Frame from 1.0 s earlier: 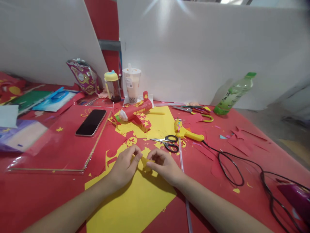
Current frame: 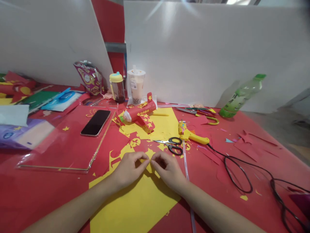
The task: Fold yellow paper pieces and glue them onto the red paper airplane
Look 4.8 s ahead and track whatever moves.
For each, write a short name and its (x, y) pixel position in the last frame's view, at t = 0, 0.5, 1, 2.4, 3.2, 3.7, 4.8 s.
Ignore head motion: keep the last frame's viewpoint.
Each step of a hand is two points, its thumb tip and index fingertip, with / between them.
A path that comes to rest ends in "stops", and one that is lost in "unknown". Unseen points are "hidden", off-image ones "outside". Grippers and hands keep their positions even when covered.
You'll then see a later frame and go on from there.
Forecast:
left hand: (148, 161)/(150, 164) (148, 163)/(148, 172) (148, 165)/(148, 173) (149, 165)/(148, 172) (149, 165)/(147, 170) (147, 157)/(145, 156) (149, 158)/(140, 166)
right hand: (152, 160)/(152, 164) (150, 166)/(156, 176) (150, 167)/(157, 180) (148, 167)/(151, 177) (147, 169)/(149, 177) (149, 166)/(157, 173) (150, 166)/(155, 173)

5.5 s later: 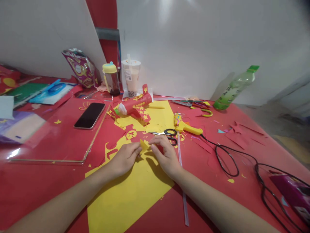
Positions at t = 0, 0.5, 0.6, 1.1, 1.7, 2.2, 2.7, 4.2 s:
small yellow paper piece: (144, 146) (144, 151) (144, 150) (146, 151) (147, 154) (145, 155) (145, 147) (146, 149)
left hand: (141, 148)/(137, 156) (140, 150)/(136, 158) (141, 151)/(136, 158) (144, 152)/(139, 162) (149, 163)/(145, 161) (142, 154)/(150, 154) (142, 146)/(142, 148) (145, 152)/(145, 157)
right hand: (152, 145)/(149, 145) (147, 151)/(148, 151) (148, 151)/(147, 150) (148, 151)/(147, 149) (149, 152)/(152, 157) (149, 152)/(155, 159) (155, 146)/(151, 142) (150, 148)/(153, 153)

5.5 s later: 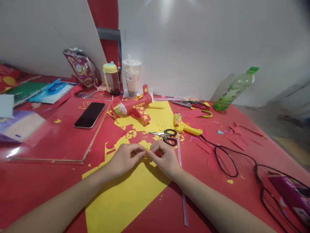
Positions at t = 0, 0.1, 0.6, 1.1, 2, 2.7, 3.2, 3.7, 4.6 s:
left hand: (145, 153)/(147, 154) (145, 153)/(148, 155) (145, 153)/(147, 155) (145, 151)/(146, 155) (145, 151)/(144, 155) (144, 151)/(144, 152) (146, 151)/(142, 157) (143, 149)/(139, 156) (144, 151)/(142, 161)
right hand: (148, 150)/(154, 157) (148, 150)/(154, 157) (148, 150)/(154, 157) (148, 149)/(153, 153) (144, 151)/(149, 152) (145, 152)/(148, 155) (147, 150)/(152, 155) (153, 145)/(152, 139) (146, 151)/(149, 151)

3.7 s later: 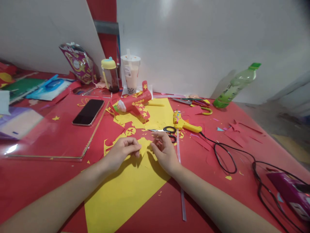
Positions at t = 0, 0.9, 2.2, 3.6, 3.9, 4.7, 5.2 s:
left hand: (142, 146)/(138, 153) (143, 148)/(141, 158) (143, 147)/(140, 158) (141, 144)/(140, 150) (138, 140)/(135, 151) (145, 146)/(140, 154) (144, 148)/(140, 154)
right hand: (152, 142)/(151, 136) (145, 148)/(148, 148) (150, 148)/(145, 141) (148, 147)/(147, 148) (149, 146)/(149, 151) (142, 152)/(142, 147) (142, 151)/(143, 146)

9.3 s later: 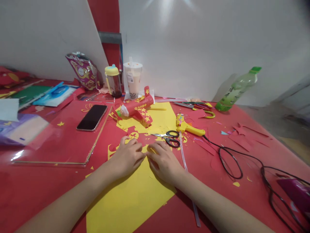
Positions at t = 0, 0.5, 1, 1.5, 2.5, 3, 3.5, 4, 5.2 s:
right hand: (150, 157)/(146, 157) (150, 157)/(151, 159) (150, 157)/(152, 160) (149, 156)/(151, 155) (151, 152)/(155, 157) (151, 155)/(151, 160) (147, 158)/(148, 161) (148, 156)/(150, 162) (149, 157)/(151, 160)

